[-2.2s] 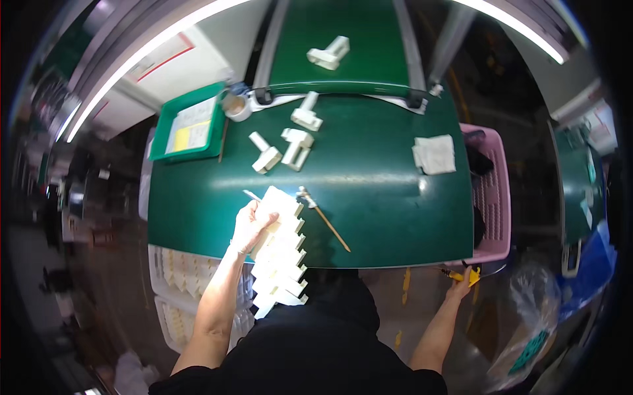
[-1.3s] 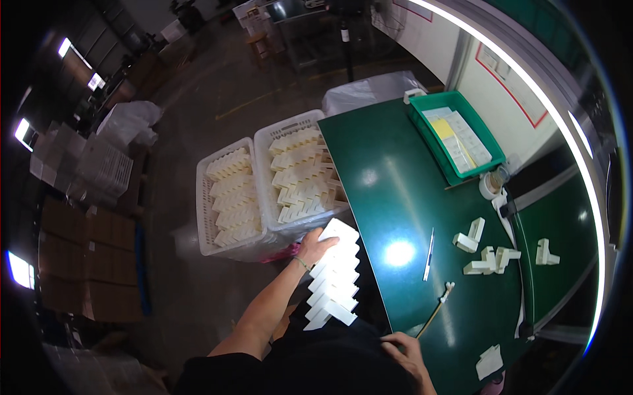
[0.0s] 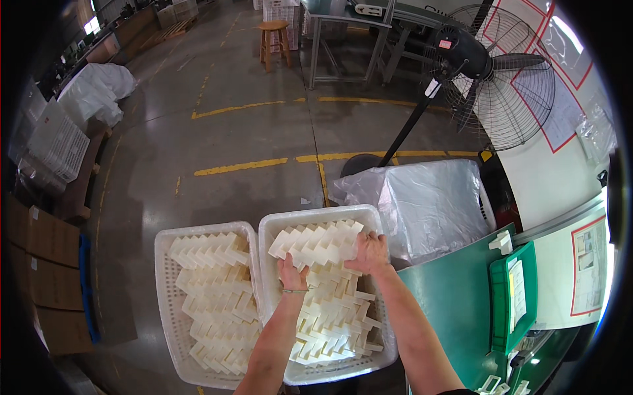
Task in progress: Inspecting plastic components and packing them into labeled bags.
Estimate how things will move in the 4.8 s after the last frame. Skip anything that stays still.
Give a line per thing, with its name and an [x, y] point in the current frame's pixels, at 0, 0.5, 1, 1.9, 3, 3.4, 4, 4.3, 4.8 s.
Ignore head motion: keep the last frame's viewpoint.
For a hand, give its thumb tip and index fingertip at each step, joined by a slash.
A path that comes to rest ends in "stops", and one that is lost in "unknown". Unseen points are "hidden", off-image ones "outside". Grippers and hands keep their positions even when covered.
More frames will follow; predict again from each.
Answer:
interlocked row of white plastic parts: [316, 244] [321, 232] [325, 248] stops
white L-shaped plastic part: [522, 393] [522, 393] [522, 393] [522, 393] outside outside outside outside outside
left hand: [286, 253]/[286, 249] [284, 250]/[284, 247] [286, 275]/[286, 278] outside outside outside outside outside/[475, 394] outside
right hand: [348, 265]/[362, 241] [344, 248]/[358, 228] outside/[320, 394] outside outside outside outside outside outside

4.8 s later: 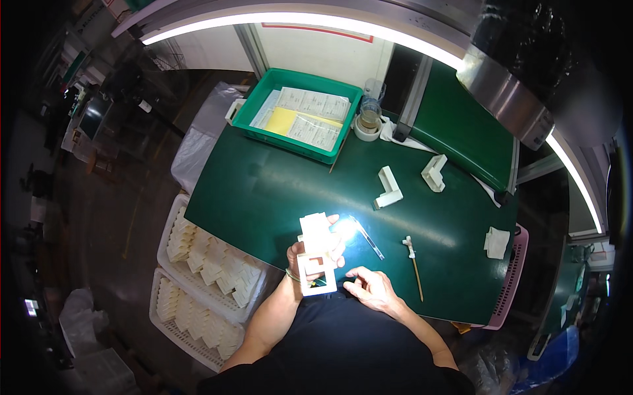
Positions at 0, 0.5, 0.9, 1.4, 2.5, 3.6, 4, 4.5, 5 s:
white L-shaped plastic part: [315, 233] [337, 218] [310, 221] [229, 204] [233, 210] stops
white L-shaped plastic part: [318, 267] [335, 249] [313, 247] [237, 215] [248, 219] stops
white L-shaped plastic part: [434, 174] [434, 174] [434, 174] [433, 172] [352, 233] [335, 238] [303, 230] [316, 245] [324, 248]
white L-shaped plastic part: [389, 190] [389, 190] [389, 190] [389, 190] [389, 190] [356, 236] [331, 235] [347, 239] [351, 237]
left hand: [300, 244]/[338, 217] [319, 232]/[353, 206] [294, 236]/[310, 220] [233, 207]/[226, 203] [354, 259]/[344, 217] [354, 261]/[333, 228] [318, 255]/[297, 221] [337, 267]/[313, 237] [337, 262]/[316, 237]
right hand: [347, 286]/[350, 276] [350, 274]/[354, 265] [351, 270]/[355, 263] [430, 190]/[444, 177] [355, 212]/[350, 227] [362, 235]/[350, 235] [357, 244]/[365, 236] [369, 247]/[372, 237] [370, 242]/[369, 226]

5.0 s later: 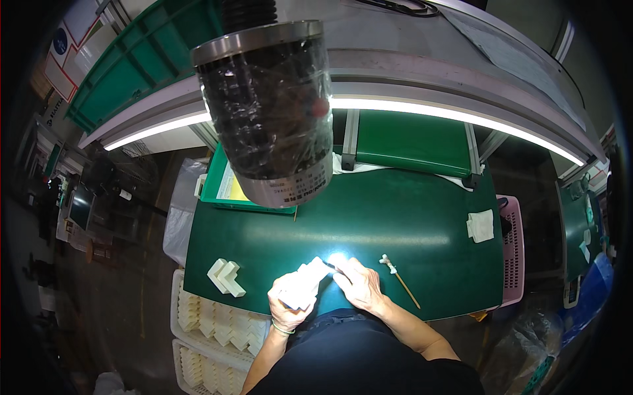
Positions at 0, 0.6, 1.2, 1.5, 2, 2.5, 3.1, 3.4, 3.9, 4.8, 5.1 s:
white L-shaped plastic part: [295, 290] [303, 297] [303, 290] [303, 290] [267, 256] [228, 225] hidden hidden hidden hidden hidden
white L-shaped plastic part: [312, 276] [318, 281] [313, 274] [312, 274] [283, 259] [239, 234] hidden hidden hidden hidden hidden
slim metal trimming knife: [336, 270] [330, 269] [325, 273] [324, 274] [344, 265] [357, 279] hidden hidden hidden hidden hidden
left hand: [316, 298]/[287, 282] [315, 299]/[299, 287] [315, 294]/[296, 280] [313, 293]/[296, 279] [283, 266]/[262, 258] [229, 225]/[231, 228] [242, 231]/[232, 226] [288, 257]/[278, 251] [447, 257]/[448, 248] [508, 271]/[512, 262] [510, 250]/[512, 237]
right hand: [340, 273]/[334, 259] [336, 272]/[340, 272] [329, 276]/[334, 275] [329, 278]/[333, 278] [348, 271]/[352, 268] [367, 296]/[373, 279] [360, 290]/[366, 273] [363, 289]/[368, 273] [469, 318]/[480, 308] [472, 351]/[469, 349] [493, 335]/[491, 336]

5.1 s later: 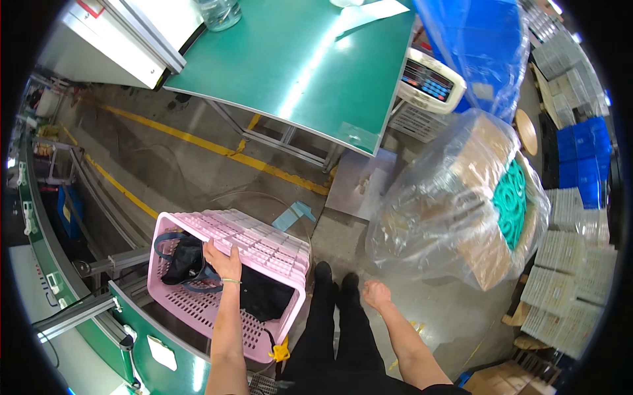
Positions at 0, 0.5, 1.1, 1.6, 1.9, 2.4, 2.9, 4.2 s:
blue-backed label strip with curled end: [293, 215] [293, 215] [318, 223] [340, 227] [353, 232] [338, 147] [316, 89] [311, 67]
left hand: [233, 247]/[212, 240] [245, 244]/[240, 236] [243, 242]/[241, 235] [299, 257]/[270, 226] [348, 225]/[332, 204] [324, 148]/[328, 132] [296, 82]/[309, 77] [289, 72]/[302, 84]
right hand: [363, 291]/[366, 287] [327, 227]/[324, 221] [336, 242]/[342, 226] [350, 240]/[352, 225] [376, 234]/[361, 223] [399, 176]/[408, 145] [370, 110]/[368, 103] [361, 92]/[358, 82]

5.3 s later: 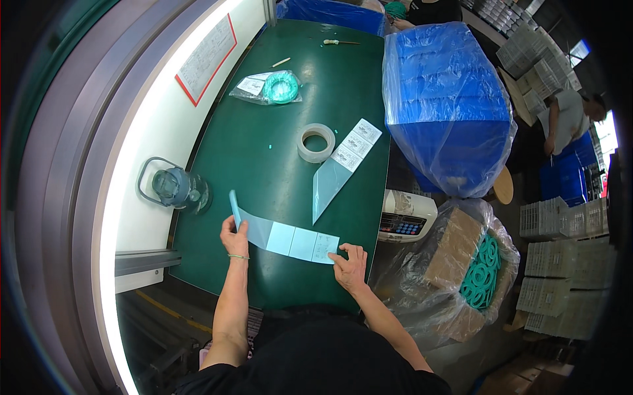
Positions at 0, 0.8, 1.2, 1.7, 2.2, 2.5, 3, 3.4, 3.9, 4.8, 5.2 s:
blue-backed label strip with curled end: [283, 239] [332, 238] [303, 235] [292, 224] [303, 219] [305, 220] [305, 221] [303, 223] [305, 230] [307, 216] [302, 221]
blue-backed label strip with pointed end: [343, 165] [350, 158] [332, 174] [300, 189] [296, 190] [297, 189] [309, 183] stops
left hand: [247, 221]/[238, 214] [323, 206]/[325, 187] [279, 197]/[290, 192] [248, 203]/[256, 196] [294, 235]/[298, 199] [291, 246]/[297, 210] [274, 215]/[273, 208] [272, 210]/[272, 205] [273, 230]/[275, 227] [276, 235]/[284, 230] [274, 221]/[279, 220]
right hand: [338, 264]/[332, 256] [324, 258]/[323, 252] [328, 247]/[332, 244] [341, 236]/[336, 228] [354, 232]/[350, 223] [351, 235]/[349, 227] [350, 219]/[350, 222] [348, 223]/[348, 223] [358, 232]/[357, 229] [334, 233]/[331, 223] [295, 234]/[295, 209]

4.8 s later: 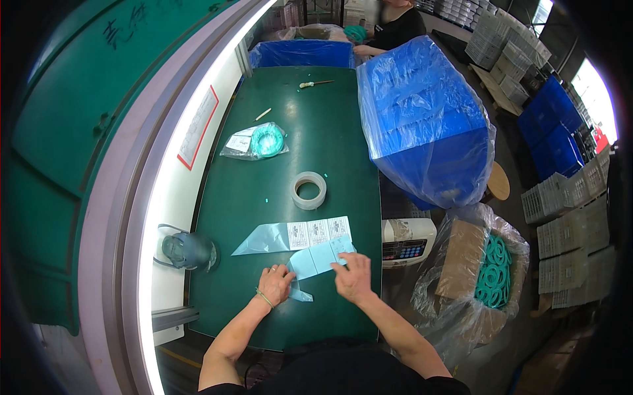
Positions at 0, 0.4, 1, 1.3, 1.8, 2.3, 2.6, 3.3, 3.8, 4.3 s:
roll of clear tape: [309, 190] [309, 190] [309, 190] [307, 194] [293, 238] [292, 235] [295, 246] stops
clear water bottle with handle: [188, 252] [188, 252] [188, 252] [188, 252] [188, 252] [188, 252] [188, 252] [197, 262] [196, 262] [280, 335]
left hand: [286, 283]/[292, 277] [282, 271]/[286, 268] [306, 217]/[299, 200] [305, 215]/[300, 203] [291, 262]/[287, 251] [288, 257]/[286, 245] [293, 269]/[288, 251] [208, 256]/[181, 259] [203, 249]/[176, 250] [285, 320]/[246, 302]
right hand: [340, 273]/[335, 264] [303, 279]/[299, 256] [304, 274]/[300, 252] [303, 274]/[299, 253] [304, 273]/[308, 247] [313, 262]/[315, 243] [332, 293]/[334, 280] [343, 315]/[344, 304] [339, 310]/[339, 301] [296, 342]/[290, 328]

